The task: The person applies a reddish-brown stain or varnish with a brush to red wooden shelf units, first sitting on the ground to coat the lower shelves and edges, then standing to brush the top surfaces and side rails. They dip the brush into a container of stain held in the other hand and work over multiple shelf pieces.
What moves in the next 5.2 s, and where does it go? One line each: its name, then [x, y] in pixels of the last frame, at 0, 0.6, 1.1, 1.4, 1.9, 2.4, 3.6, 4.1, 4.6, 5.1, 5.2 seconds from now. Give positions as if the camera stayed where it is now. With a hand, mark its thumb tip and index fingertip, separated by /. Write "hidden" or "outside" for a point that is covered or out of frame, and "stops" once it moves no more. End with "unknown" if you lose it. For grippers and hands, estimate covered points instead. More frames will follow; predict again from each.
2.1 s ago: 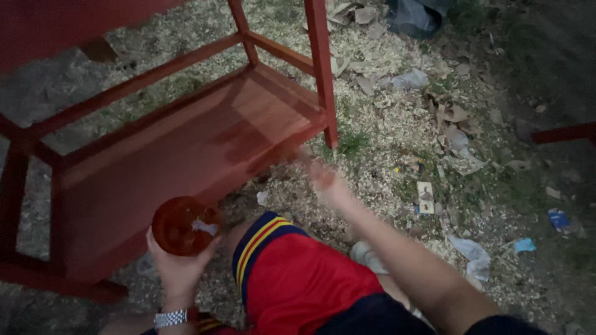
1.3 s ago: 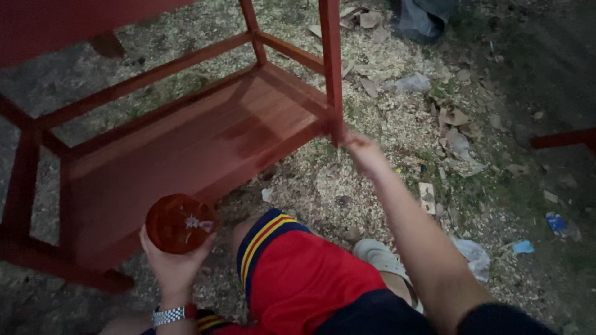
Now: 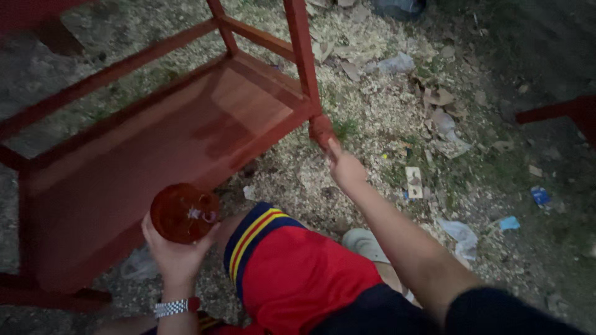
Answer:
plastic cup of reddish-brown stain: [184, 214] [168, 219] [160, 218] [160, 219] [164, 217] [163, 217] [144, 215] [149, 214] [148, 212] [139, 213] [131, 217]
paintbrush with orange and black handle: [327, 141] [316, 140] [309, 138] [329, 146] [320, 138] [318, 141] [290, 109] [279, 73] [278, 110] [290, 102] [305, 111]
left hand: [218, 226]/[160, 203] [205, 230]/[140, 208] [198, 228]/[134, 208] [198, 230]/[134, 208] [199, 228]/[137, 204] [197, 227]/[142, 203] [182, 224]/[119, 203] [186, 225]/[116, 206] [187, 221]/[120, 200] [178, 222]/[107, 205] [170, 224]/[101, 209]
right hand: [335, 159]/[333, 140] [313, 152]/[308, 155] [312, 145]/[310, 149] [324, 155]/[321, 151] [325, 154]/[324, 156] [321, 153]/[319, 152] [289, 124]/[296, 103] [274, 89]/[278, 81] [277, 109]/[280, 113] [290, 116]/[289, 115] [307, 119]/[307, 108]

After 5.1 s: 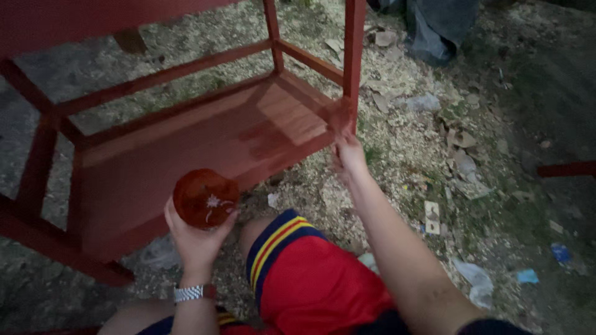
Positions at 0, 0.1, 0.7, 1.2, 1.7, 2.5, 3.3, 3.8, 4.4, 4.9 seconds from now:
plastic cup of reddish-brown stain: [206, 199] [200, 201] [124, 213] [104, 234] [151, 227] [152, 232] [119, 238] [33, 306] [101, 254] [101, 256]
paintbrush with orange and black handle: [340, 126] [354, 135] [287, 182] [253, 199] [301, 166] [187, 235] [223, 216] [150, 240] [208, 220] [294, 169]
left hand: [236, 213]/[182, 187] [232, 213]/[176, 189] [170, 216]/[91, 215] [156, 233]/[69, 232] [171, 238]/[106, 220] [164, 242]/[110, 232] [152, 240]/[82, 250] [84, 276]/outside [141, 251]/[58, 264] [142, 258]/[56, 261]
right hand: [338, 137]/[336, 136] [355, 142]/[356, 132] [292, 193]/[286, 178] [250, 216]/[246, 200] [307, 183]/[304, 161] [220, 241]/[192, 223] [236, 222]/[230, 224] [157, 259]/[165, 258] [208, 240]/[207, 241] [293, 187]/[296, 190]

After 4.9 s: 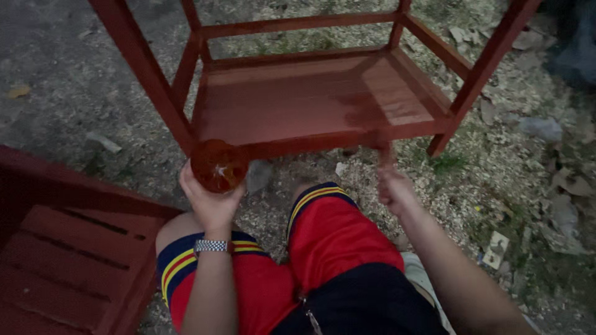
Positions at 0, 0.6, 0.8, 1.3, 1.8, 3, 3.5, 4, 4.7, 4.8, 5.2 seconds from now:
plastic cup of reddish-brown stain: [219, 167] [212, 169] [218, 168] [216, 172] [271, 144] [238, 140] [211, 147] [164, 150] [166, 148] [175, 148] [170, 148]
paintbrush with orange and black handle: [384, 155] [342, 155] [412, 154] [312, 169] [358, 157] [433, 150] [305, 170] [315, 158] [330, 155] [290, 167] [295, 159]
left hand: [243, 180]/[192, 158] [240, 177]/[186, 163] [246, 179]/[192, 158] [241, 184]/[194, 162] [288, 159]/[250, 127] [264, 155]/[216, 128] [242, 158]/[179, 143] [202, 157]/[133, 153] [205, 156]/[134, 153] stops
right hand: [375, 171]/[377, 175] [342, 175]/[341, 170] [395, 168]/[396, 172] [314, 184]/[312, 183] [356, 167]/[350, 182] [425, 161]/[427, 162] [304, 187]/[301, 189] [315, 173]/[319, 174] [325, 173]/[322, 179] [297, 182]/[296, 184] [290, 179]/[289, 177]

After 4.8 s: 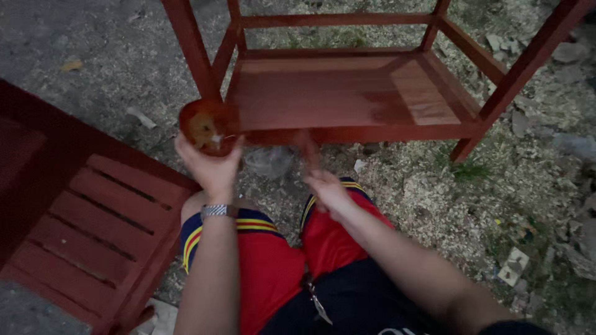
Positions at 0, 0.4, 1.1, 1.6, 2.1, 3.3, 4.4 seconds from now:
plastic cup of reddish-brown stain: [210, 128] [205, 127] [189, 126] [191, 128] [201, 142] [198, 138] [199, 134]
paintbrush with orange and black handle: [311, 159] [318, 151] [254, 154] [265, 150] [246, 115] [253, 90] [289, 105]
left hand: [241, 138]/[180, 127] [238, 137]/[177, 126] [224, 137]/[163, 126] [226, 138]/[168, 125] [231, 149]/[176, 140] [231, 143]/[175, 135] [231, 139]/[178, 128]
right hand: [316, 174]/[315, 176] [311, 170]/[309, 168] [255, 169]/[252, 168] [261, 165]/[262, 166] [267, 120]/[265, 107] [266, 90]/[263, 86] [301, 96]/[292, 102]

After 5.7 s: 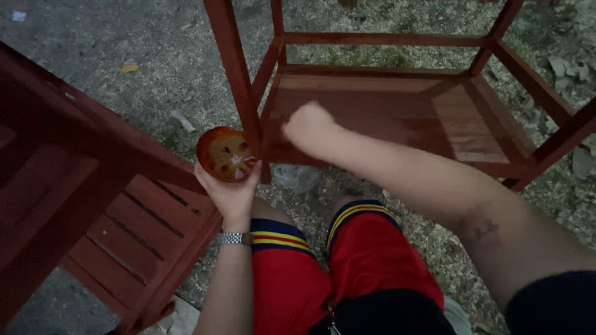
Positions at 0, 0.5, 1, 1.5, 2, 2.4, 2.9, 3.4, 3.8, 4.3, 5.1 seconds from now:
plastic cup of reddish-brown stain: [227, 155] [233, 155] [239, 151] [236, 147] [248, 146] [257, 145] [262, 143] [278, 143] [284, 147] [306, 134] [316, 132]
paintbrush with orange and black handle: [282, 128] [275, 140] [345, 139] [314, 139] [294, 141] [401, 148] [315, 140] [468, 136] [449, 136] [416, 115] [334, 144]
left hand: [259, 163]/[204, 153] [263, 165]/[209, 149] [269, 163]/[217, 145] [266, 159]/[217, 142] [276, 161]/[223, 139] [285, 159]/[238, 136] [288, 160]/[238, 130] [300, 162]/[255, 130] [306, 166]/[265, 133] [312, 153]/[283, 110] [316, 147]/[308, 115]
right hand: [291, 138]/[297, 137] [288, 137]/[292, 138] [368, 140]/[347, 142] [334, 139]/[318, 139] [308, 142]/[295, 137] [436, 153]/[405, 146] [335, 143]/[317, 141] [504, 146]/[472, 135] [467, 143]/[474, 134] [447, 106]/[440, 102] [327, 154]/[332, 146]

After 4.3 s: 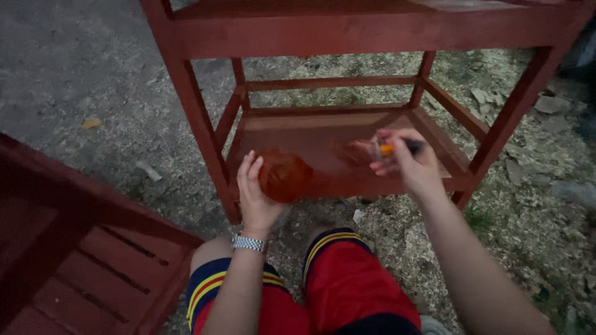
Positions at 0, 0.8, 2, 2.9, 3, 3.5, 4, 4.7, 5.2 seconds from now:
plastic cup of reddish-brown stain: [283, 176] [292, 173] [233, 170] [209, 183] [212, 182] [216, 186] [223, 182] [228, 186] [198, 204]
paintbrush with orange and black handle: [372, 150] [309, 183] [282, 147] [278, 148] [314, 157] [289, 153] [379, 158] [412, 146] [274, 151]
left hand: [290, 192]/[260, 158] [293, 186]/[284, 160] [264, 183]/[215, 164] [243, 189]/[186, 177] [246, 192]/[186, 177] [247, 191]/[191, 180] [255, 191]/[200, 180] [257, 196]/[203, 180] [236, 207]/[173, 200]
right hand: [395, 141]/[389, 138] [305, 192]/[309, 185] [280, 140]/[286, 142] [281, 132]/[281, 143] [320, 138]/[314, 142] [286, 148]/[291, 145] [380, 151]/[382, 151] [407, 121]/[409, 125] [268, 125]/[271, 130]

